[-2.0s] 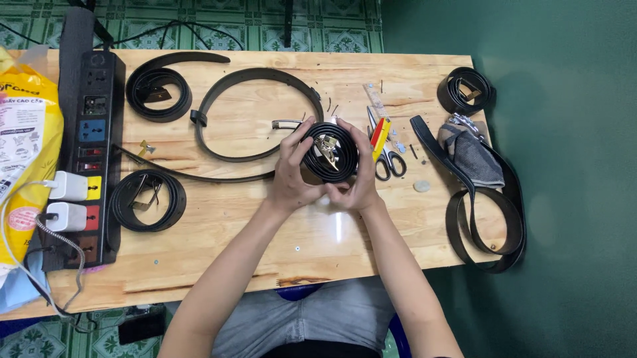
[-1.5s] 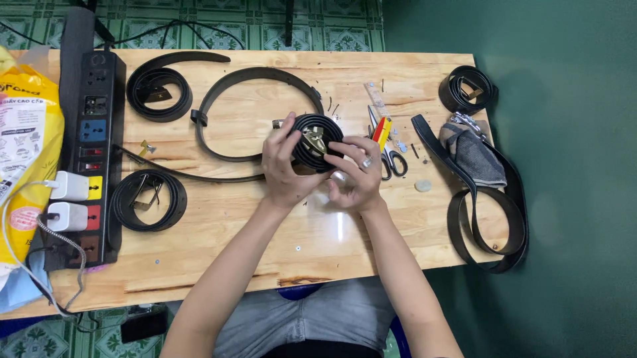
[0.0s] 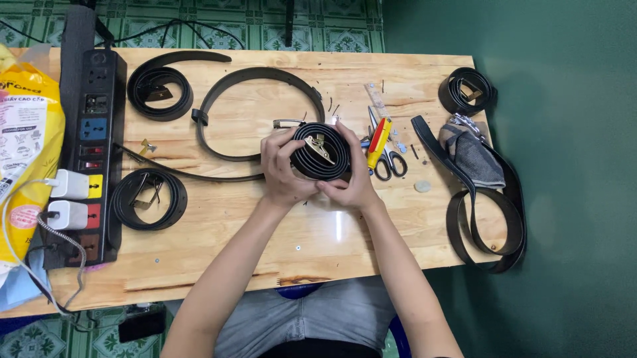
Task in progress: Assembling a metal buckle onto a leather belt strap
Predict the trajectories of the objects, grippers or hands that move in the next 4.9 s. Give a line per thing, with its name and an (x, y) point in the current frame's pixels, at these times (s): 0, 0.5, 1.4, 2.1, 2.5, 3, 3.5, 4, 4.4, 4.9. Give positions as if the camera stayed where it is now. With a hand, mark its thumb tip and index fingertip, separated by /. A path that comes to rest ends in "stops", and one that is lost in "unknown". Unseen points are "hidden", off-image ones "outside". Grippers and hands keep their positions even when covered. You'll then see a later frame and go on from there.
coiled black belt with gold buckle: (320, 151) (313, 147) (331, 148) (323, 154) (329, 158) (330, 159) (326, 152) (336, 142) (324, 148) (324, 149)
left hand: (333, 182)/(301, 145) (326, 170)/(314, 151) (342, 168)/(340, 157) (323, 158)/(327, 148) (327, 160)/(342, 159) (328, 161)/(340, 159) (324, 154)/(314, 136) (318, 169)/(305, 118) (308, 155)/(314, 113) (308, 152)/(316, 114)
right hand: (321, 183)/(343, 123) (316, 173)/(338, 124) (331, 171)/(338, 120) (335, 186)/(336, 121) (353, 172)/(336, 121) (345, 179)/(335, 126) (333, 180)/(342, 129) (323, 169)/(353, 134) (316, 179)/(343, 144) (314, 182)/(340, 139)

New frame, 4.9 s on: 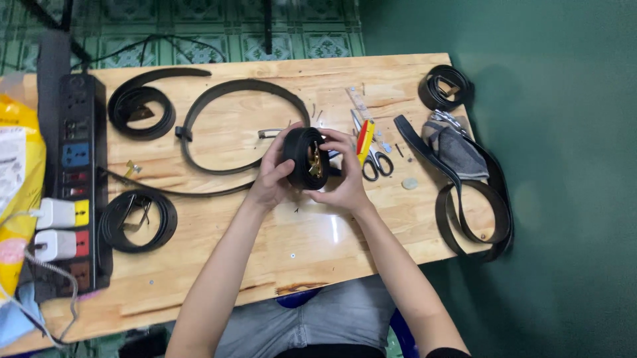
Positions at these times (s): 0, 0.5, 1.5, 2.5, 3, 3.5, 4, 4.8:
coiled black belt with gold buckle: (307, 158) (299, 156) (290, 160) (440, 117) (454, 125) (459, 122) (459, 123) (458, 129)
black belt with silver buckle: (457, 182) (459, 186) (410, 199) stops
grey cloth: (458, 152) (446, 140) (393, 156) (415, 166) stops
left hand: (291, 162)/(297, 124) (281, 157)/(295, 117) (272, 159)/(288, 118) (292, 164)/(315, 131) (301, 167)/(318, 135) (306, 168)/(314, 130) (308, 170)/(316, 132) (311, 173)/(319, 134)
right hand: (299, 192)/(321, 148) (427, 141)/(454, 119) (366, 162)/(401, 126) (420, 133)/(480, 92) (438, 137)/(483, 112) (442, 133)/(489, 112) (440, 134)/(483, 120) (440, 144)/(493, 128)

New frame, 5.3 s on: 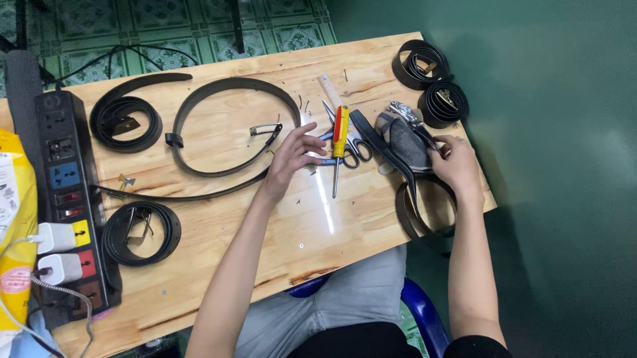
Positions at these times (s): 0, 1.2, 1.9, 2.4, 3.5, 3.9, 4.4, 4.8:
black belt with silver buckle: (411, 179) (398, 179) (392, 173) (398, 173) stops
left hand: (306, 157)/(315, 125) (318, 151)/(299, 115) (307, 147)/(287, 120) stops
right hand: (431, 152)/(434, 140) (323, 148)/(325, 114) (308, 148)/(310, 128) (309, 147)/(311, 125) (310, 147)/(322, 152) (309, 146)/(312, 130) (309, 147)/(315, 136) (309, 146)/(316, 144)

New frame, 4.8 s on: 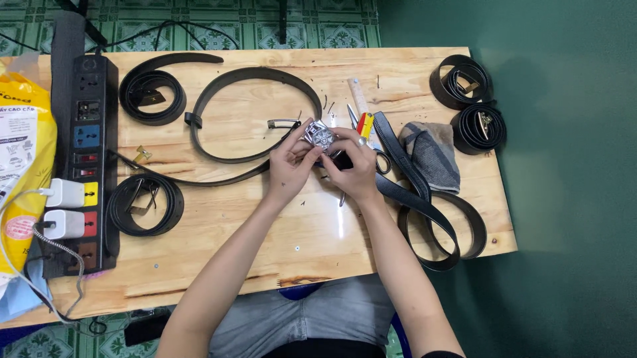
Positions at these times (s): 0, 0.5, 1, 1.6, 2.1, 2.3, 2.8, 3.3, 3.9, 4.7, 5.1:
right hand: (321, 150)/(328, 149) (323, 150)/(324, 133) (323, 150)/(326, 130) (322, 151)/(325, 127) (319, 149)/(327, 132) (320, 150)/(325, 129) (320, 151)/(319, 131) (321, 148)/(345, 169) (321, 151)/(325, 136) (319, 149)/(330, 141) (323, 151)/(336, 158)

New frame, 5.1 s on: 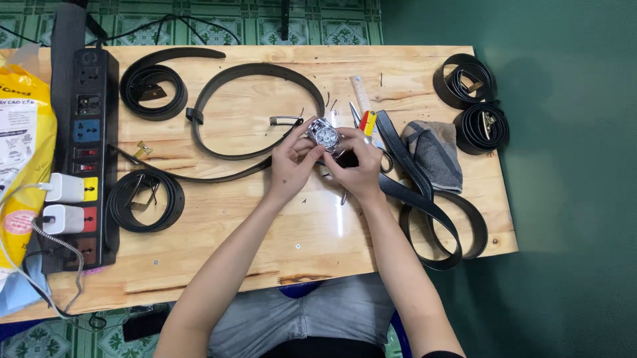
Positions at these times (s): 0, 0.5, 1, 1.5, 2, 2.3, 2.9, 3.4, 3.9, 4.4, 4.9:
left hand: (322, 146)/(314, 116) (320, 146)/(312, 117) (321, 147)/(313, 118) (321, 148)/(313, 118) (327, 152)/(336, 142) (336, 170)/(354, 174) (342, 173)/(345, 179) (347, 180)/(354, 179) (312, 145)/(301, 125) (318, 146)/(309, 118) (319, 147)/(309, 118)
right hand: (325, 149)/(338, 156) (322, 148)/(332, 133) (325, 148)/(326, 129) (325, 149)/(327, 129) (342, 147)/(343, 136) (363, 155)/(357, 145) (369, 155)/(366, 158) (371, 159)/(367, 162) (330, 151)/(335, 136) (320, 152)/(331, 124) (319, 153)/(326, 128)

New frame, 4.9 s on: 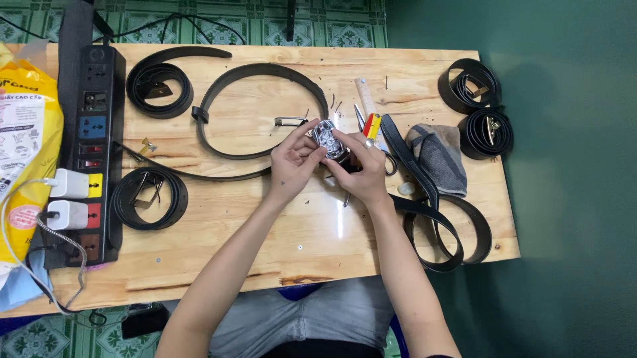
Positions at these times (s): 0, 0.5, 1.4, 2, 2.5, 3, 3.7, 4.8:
right hand: (324, 155)/(332, 130) (324, 154)/(333, 131) (326, 154)/(334, 130) (327, 154)/(350, 164) (326, 152)/(333, 130) (327, 152)/(341, 144) (327, 153)/(341, 150) (328, 153)/(357, 164)

